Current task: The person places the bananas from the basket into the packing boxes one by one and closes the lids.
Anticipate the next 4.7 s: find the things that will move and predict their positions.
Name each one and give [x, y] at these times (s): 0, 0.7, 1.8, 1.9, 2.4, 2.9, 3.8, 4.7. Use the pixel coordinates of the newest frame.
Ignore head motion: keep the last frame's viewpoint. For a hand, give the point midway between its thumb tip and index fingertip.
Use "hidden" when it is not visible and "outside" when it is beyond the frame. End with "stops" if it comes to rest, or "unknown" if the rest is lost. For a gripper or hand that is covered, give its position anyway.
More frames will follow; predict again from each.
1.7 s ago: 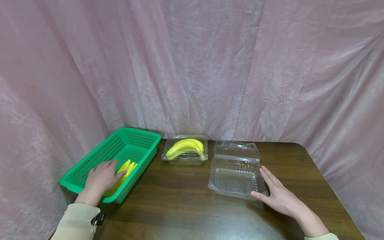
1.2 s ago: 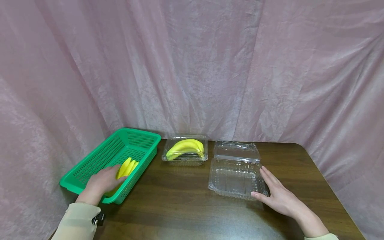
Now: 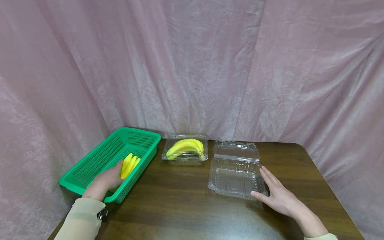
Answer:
yellow banana bunch: [127, 169] [126, 168] [125, 170] [125, 169] [123, 168] [123, 167] [123, 158] [124, 149]
left hand: [124, 168] [123, 169] [123, 169] [123, 169] [122, 168] [123, 167] [123, 158] [126, 149]

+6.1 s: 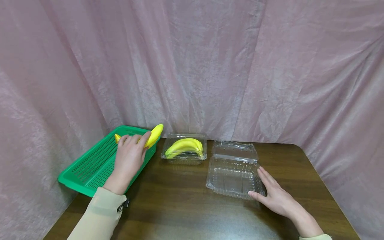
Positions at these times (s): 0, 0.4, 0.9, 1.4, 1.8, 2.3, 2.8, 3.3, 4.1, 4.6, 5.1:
yellow banana bunch: [146, 141] [157, 141] [171, 144] [185, 148] [197, 150] [210, 155] [221, 161] [231, 168] [236, 174] [239, 178] [240, 179]
left hand: [147, 141] [157, 142] [171, 145] [185, 149] [196, 151] [208, 155] [218, 160] [228, 167] [235, 173] stops

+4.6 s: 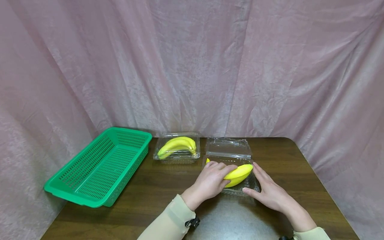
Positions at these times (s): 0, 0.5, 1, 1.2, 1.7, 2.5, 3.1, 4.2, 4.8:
left hand: [231, 174] [231, 171] [230, 169] [229, 170] [226, 168] [218, 158] [208, 155] [215, 156] [216, 152]

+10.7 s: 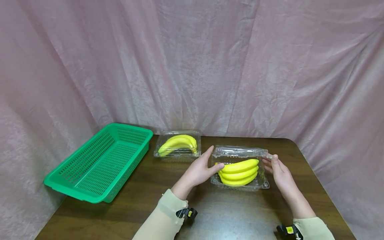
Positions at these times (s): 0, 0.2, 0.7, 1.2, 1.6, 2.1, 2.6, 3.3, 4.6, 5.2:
clear plastic clamshell box: [240, 168] [240, 168] [240, 168] [239, 165] [237, 163] stops
left hand: [216, 154] [217, 154] [216, 154] [215, 154] [215, 155] [215, 156] [214, 158] [212, 157] [208, 170] [209, 170]
right hand: [268, 154] [269, 155] [267, 156] [263, 156] [261, 157] [258, 161] [257, 164] [257, 163] [259, 174] [259, 175]

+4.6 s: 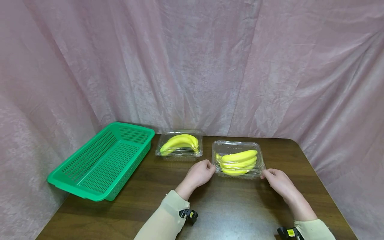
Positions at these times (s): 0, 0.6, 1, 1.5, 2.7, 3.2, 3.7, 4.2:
left hand: [210, 169] [211, 170] [209, 169] [209, 170] [209, 166] [212, 158] [218, 160] [225, 166]

